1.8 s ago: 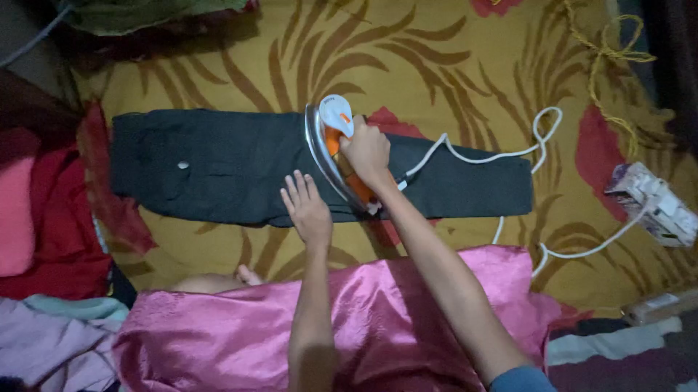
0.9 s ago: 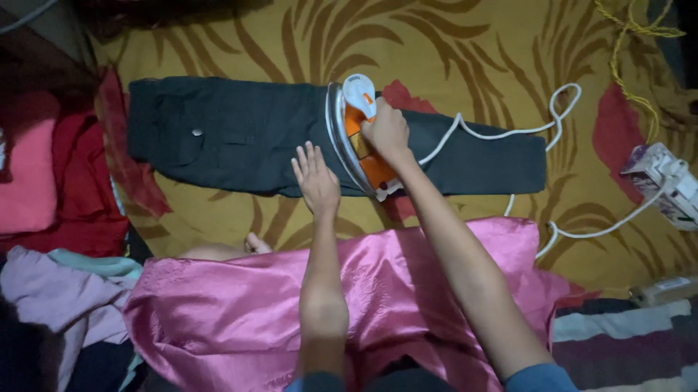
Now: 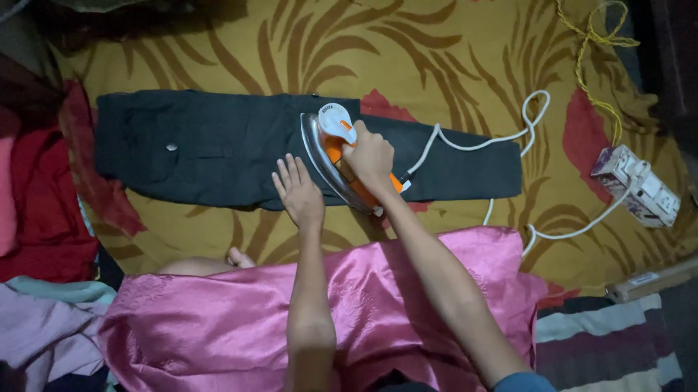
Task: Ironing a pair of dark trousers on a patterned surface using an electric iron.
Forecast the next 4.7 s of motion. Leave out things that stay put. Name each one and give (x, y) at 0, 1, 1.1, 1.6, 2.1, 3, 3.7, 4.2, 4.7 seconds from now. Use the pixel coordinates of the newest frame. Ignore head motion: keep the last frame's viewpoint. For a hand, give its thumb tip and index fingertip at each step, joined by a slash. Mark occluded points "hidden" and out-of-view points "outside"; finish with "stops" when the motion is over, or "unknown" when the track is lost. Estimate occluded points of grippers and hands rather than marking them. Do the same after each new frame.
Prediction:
orange and white electric iron: (347, 159) (325, 130) (331, 137) (352, 183) (346, 170) (320, 120) (331, 141) (359, 183) (350, 162)
right hand: (346, 142)/(357, 134) (329, 112)/(335, 97) (338, 119)/(341, 105) (348, 172)/(361, 156) (340, 148)/(357, 145) (314, 92)/(334, 93) (338, 125)/(350, 110) (352, 168)/(373, 158) (347, 136)/(365, 139)

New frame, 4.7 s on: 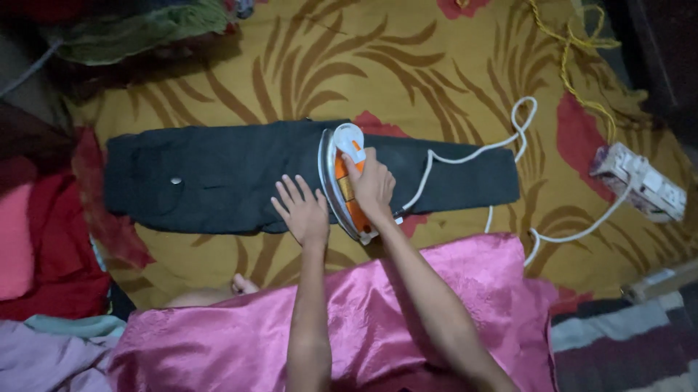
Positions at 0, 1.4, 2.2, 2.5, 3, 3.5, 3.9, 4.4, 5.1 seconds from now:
orange and white electric iron: (350, 182) (354, 170) (344, 176) (311, 140) (338, 160) (374, 209) (361, 188) (321, 153) (352, 183)
right hand: (345, 157)/(363, 158) (350, 149)/(367, 142) (338, 164)/(352, 155) (306, 120)/(323, 113) (340, 147)/(350, 126) (374, 200)/(384, 186) (362, 172)/(375, 163) (322, 132)/(333, 123) (355, 170)/(368, 157)

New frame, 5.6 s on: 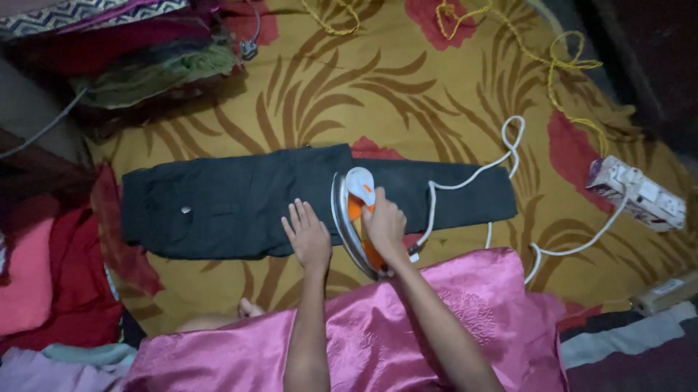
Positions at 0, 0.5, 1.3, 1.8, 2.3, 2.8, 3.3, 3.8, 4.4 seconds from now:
orange and white electric iron: (363, 221) (341, 195) (324, 174) (367, 228) (356, 208) (347, 150) (353, 195) (359, 216) (342, 161)
right hand: (364, 208)/(376, 199) (345, 174)/(358, 167) (328, 160)/(336, 144) (370, 214)/(383, 205) (356, 191)/(368, 185) (351, 127)/(360, 123) (361, 177)/(371, 166) (354, 201)/(367, 193) (341, 131)/(356, 126)

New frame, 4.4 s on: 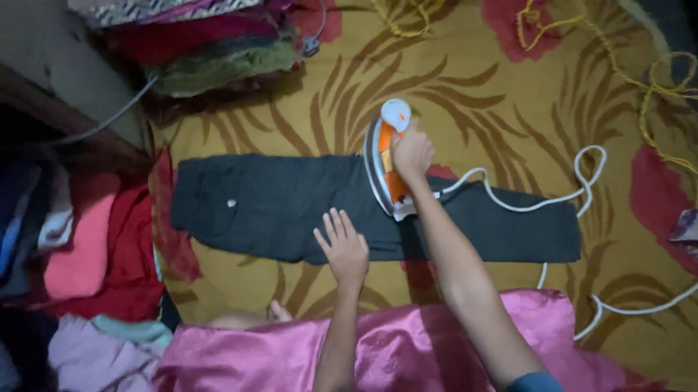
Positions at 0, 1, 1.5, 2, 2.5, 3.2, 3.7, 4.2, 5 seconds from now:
orange and white electric iron: (393, 161) (401, 235) (388, 210) (388, 164) (391, 186) (390, 214) (387, 215) (372, 192) (369, 173)
right hand: (396, 130)/(412, 125) (402, 221)/(416, 210) (389, 192)/(405, 186) (394, 138)/(407, 133) (395, 167)/(410, 153) (393, 199)/(405, 185) (388, 203)/(400, 191) (375, 176)/(386, 166) (370, 163)/(382, 146)

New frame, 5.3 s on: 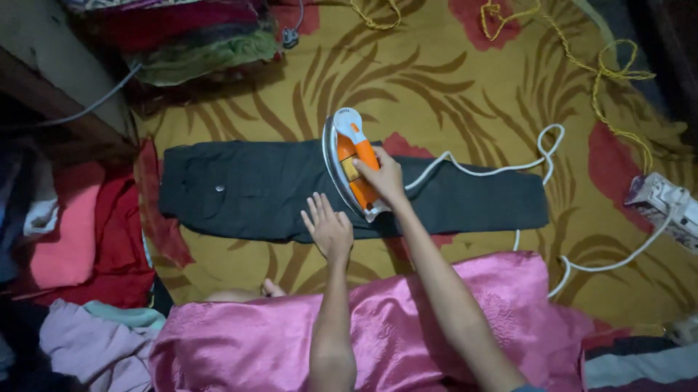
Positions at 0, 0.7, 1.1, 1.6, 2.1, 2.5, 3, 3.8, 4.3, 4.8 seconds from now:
orange and white electric iron: (354, 166) (378, 209) (367, 194) (355, 139) (368, 99) (386, 114) (360, 109) (412, 73) (429, 103) (412, 109)
right hand: (355, 162)/(365, 149) (379, 200)/(394, 192) (374, 187)/(387, 179) (361, 133)/(373, 125) (382, 102)/(388, 93) (401, 140)/(409, 127) (373, 112)/(379, 114) (427, 87)/(433, 86) (429, 119)/(433, 113) (363, 210)/(381, 197)

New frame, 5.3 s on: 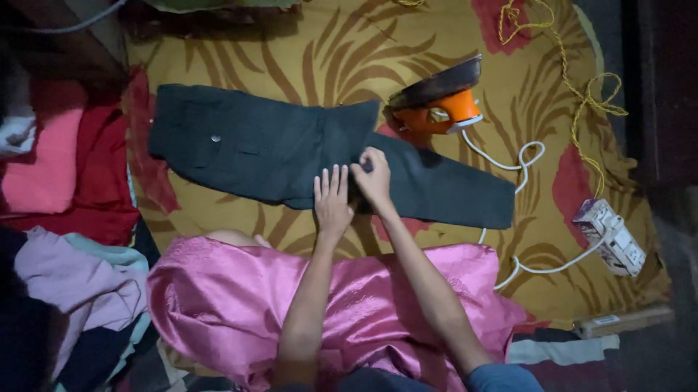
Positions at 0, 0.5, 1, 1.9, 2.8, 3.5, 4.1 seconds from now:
orange and white electric iron: (438, 101) (438, 101) (438, 101) (438, 101) (444, 71) (314, 128) (305, 114)
dark trousers: (333, 152) (338, 160) (345, 161) (359, 161) stops
left hand: (346, 200)/(343, 166) (294, 172)/(284, 182) (322, 153)/(290, 137) (317, 166)/(293, 139) (320, 155)/(297, 132) (277, 165)/(249, 151) (317, 178)/(260, 153)
right hand: (355, 165)/(364, 161) (347, 192)/(351, 181) (353, 215)/(358, 197) (286, 145)/(290, 124) (446, 83)/(469, 76) (301, 121)/(303, 111) (294, 103)/(294, 90)

